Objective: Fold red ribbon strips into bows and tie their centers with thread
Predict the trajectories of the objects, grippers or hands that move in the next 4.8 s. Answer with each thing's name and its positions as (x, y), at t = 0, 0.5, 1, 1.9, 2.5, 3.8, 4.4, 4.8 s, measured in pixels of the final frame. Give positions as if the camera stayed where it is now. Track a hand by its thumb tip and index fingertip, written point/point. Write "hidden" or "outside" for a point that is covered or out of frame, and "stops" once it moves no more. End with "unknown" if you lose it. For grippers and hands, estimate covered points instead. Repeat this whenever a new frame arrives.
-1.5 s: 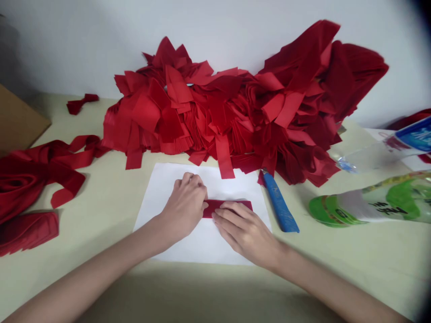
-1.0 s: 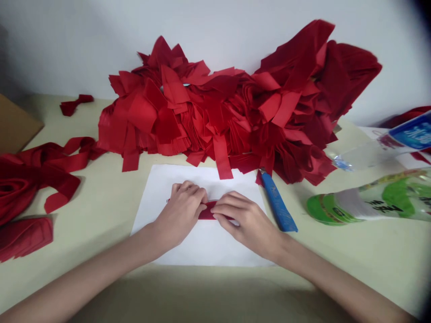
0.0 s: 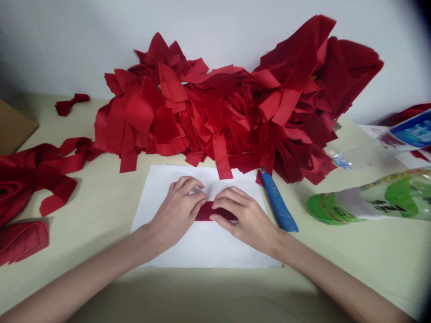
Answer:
red ribbon bow: (207, 211) (207, 211) (206, 211) (208, 212) (209, 214) (213, 220) stops
left hand: (200, 197)/(208, 203) (194, 196)/(208, 206) (192, 196)/(208, 205) (202, 201)/(204, 206) (206, 201)/(205, 210) (209, 224)/(210, 237) (205, 212)/(207, 225) (205, 210)/(202, 222)
right hand: (214, 213)/(212, 210) (213, 218)/(212, 217) (213, 219)/(210, 221) (216, 210)/(209, 209) (217, 206)/(213, 208) (221, 227)/(216, 232) (222, 216)/(216, 221) (221, 213)/(217, 220)

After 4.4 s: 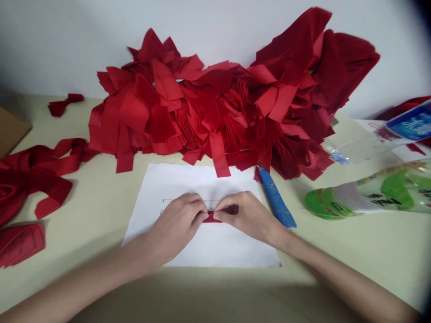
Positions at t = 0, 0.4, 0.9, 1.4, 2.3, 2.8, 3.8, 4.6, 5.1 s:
red ribbon bow: (211, 217) (210, 217) (212, 218) (208, 217) (207, 217) (206, 216) (206, 224) stops
left hand: (203, 211)/(205, 223) (202, 209)/(200, 220) (204, 211)/(200, 213) (196, 218)/(202, 219) (193, 227)/(196, 233) (201, 221)/(198, 227) (193, 218)/(188, 229) (196, 232)/(197, 233) (199, 223)/(197, 231)
right hand: (220, 214)/(214, 220) (219, 211)/(215, 218) (221, 212)/(218, 218) (217, 216)/(212, 218) (217, 226)/(213, 223) (212, 221)/(212, 221) (211, 221)/(210, 225) (212, 227)/(212, 229) (211, 227)/(211, 225)

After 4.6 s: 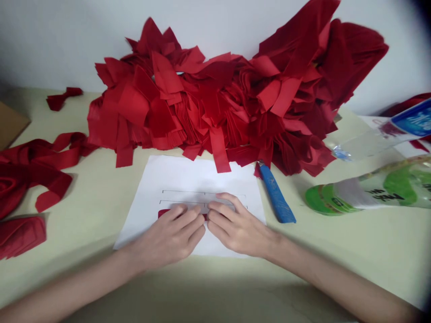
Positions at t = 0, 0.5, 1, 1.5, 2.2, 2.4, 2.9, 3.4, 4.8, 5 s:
red ribbon bow: (205, 216) (204, 217) (204, 215) (203, 213) (201, 208) (204, 207) (203, 207) (208, 207) (210, 195) (210, 194)
left hand: (196, 226)/(196, 227) (199, 217)/(197, 225) (198, 211)/(196, 222) (206, 265)/(215, 251) (202, 251)/(214, 241) (196, 226)/(201, 228) (197, 206)/(204, 211) (198, 204)/(200, 215) (200, 191)/(201, 202) (201, 191)/(201, 201)
right hand: (211, 221)/(212, 223) (211, 221)/(211, 219) (209, 214)/(208, 215) (209, 212)/(207, 214) (207, 206)/(206, 211) (207, 206)/(207, 209) (210, 206)/(208, 207) (227, 199)/(221, 194) (251, 192)/(244, 189) (252, 190)/(245, 187)

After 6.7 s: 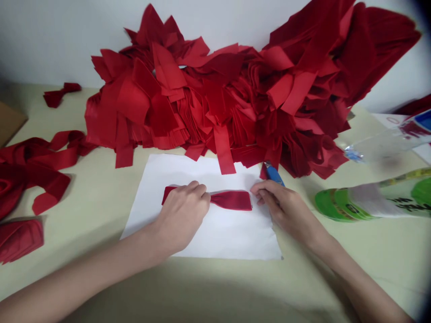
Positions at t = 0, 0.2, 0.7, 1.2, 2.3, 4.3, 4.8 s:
red ribbon bow: (211, 198) (212, 198) (209, 198) (209, 198) (209, 197) (191, 170) (189, 169)
left hand: (197, 200)/(197, 210) (198, 200)/(198, 209) (200, 196)/(201, 206) (200, 195)/(202, 205) (200, 197)/(202, 204) (192, 171)/(190, 174) (189, 169)/(189, 173)
right hand: (261, 191)/(253, 194) (257, 192)/(252, 193) (259, 194)/(253, 194) (214, 203)/(211, 196) (213, 198)/(212, 201) (309, 204)/(303, 207) (322, 200)/(308, 199)

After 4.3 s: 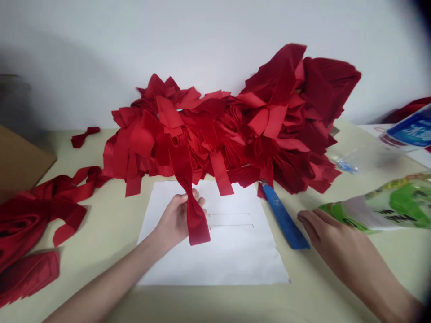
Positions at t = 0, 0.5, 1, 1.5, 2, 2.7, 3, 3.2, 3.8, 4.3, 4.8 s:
red ribbon bow: (190, 195) (188, 193) (189, 193) (192, 197) (194, 199) (195, 202) (195, 206) (196, 209) (197, 209) (198, 208) (200, 206)
thin white thread: hidden hidden hidden (347, 214) (307, 223) (218, 205) (223, 199) (223, 199) (243, 213) (242, 214) (223, 207)
left hand: (190, 196)/(190, 198) (188, 194)/(189, 197) (190, 195)/(190, 197) (191, 198)/(191, 200) (193, 199)/(194, 201) (195, 202)/(196, 206) (195, 206)/(194, 210) (196, 209)/(197, 212) (195, 208)/(196, 213) (196, 208)/(197, 213) (197, 205)/(199, 210)
right hand: (305, 220)/(301, 224) (313, 215)/(303, 215) (320, 218)/(311, 220) (357, 236)/(328, 220) (315, 224)/(306, 223) (223, 205)/(220, 218) (228, 190)/(221, 202) (229, 185)/(218, 193) (266, 222)/(259, 224) (257, 223)/(255, 227) (225, 206)/(230, 213)

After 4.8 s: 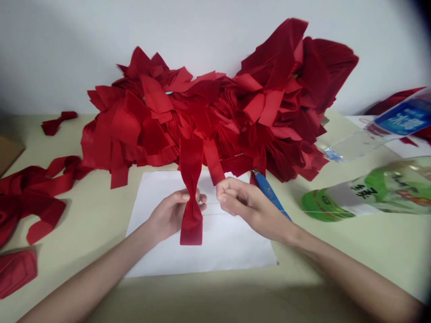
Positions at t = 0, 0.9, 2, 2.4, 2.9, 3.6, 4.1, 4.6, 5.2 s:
red ribbon bow: (192, 196) (200, 188) (204, 193) (188, 185) (192, 187) (203, 191) (204, 194) (205, 195) (206, 198)
thin white thread: (217, 196) (209, 193) (210, 196) (216, 176) (215, 178) (207, 194) (208, 195) (209, 195) (211, 197)
green-labeled plastic bottle: (369, 193) (370, 197) (373, 196) (378, 196) (371, 197) stops
left hand: (189, 195)/(191, 200) (201, 188)/(198, 198) (201, 193)/(199, 199) (189, 184)/(187, 189) (195, 188)/(190, 195) (205, 193)/(204, 203) (205, 193)/(204, 204) (206, 195)/(207, 205) (208, 197)/(206, 209)
right hand: (219, 195)/(223, 202) (203, 190)/(205, 194) (207, 197)/(211, 201) (231, 158)/(222, 162) (223, 178)/(218, 178) (206, 193)/(202, 199) (207, 193)/(205, 199) (209, 192)/(210, 199) (213, 196)/(214, 202)

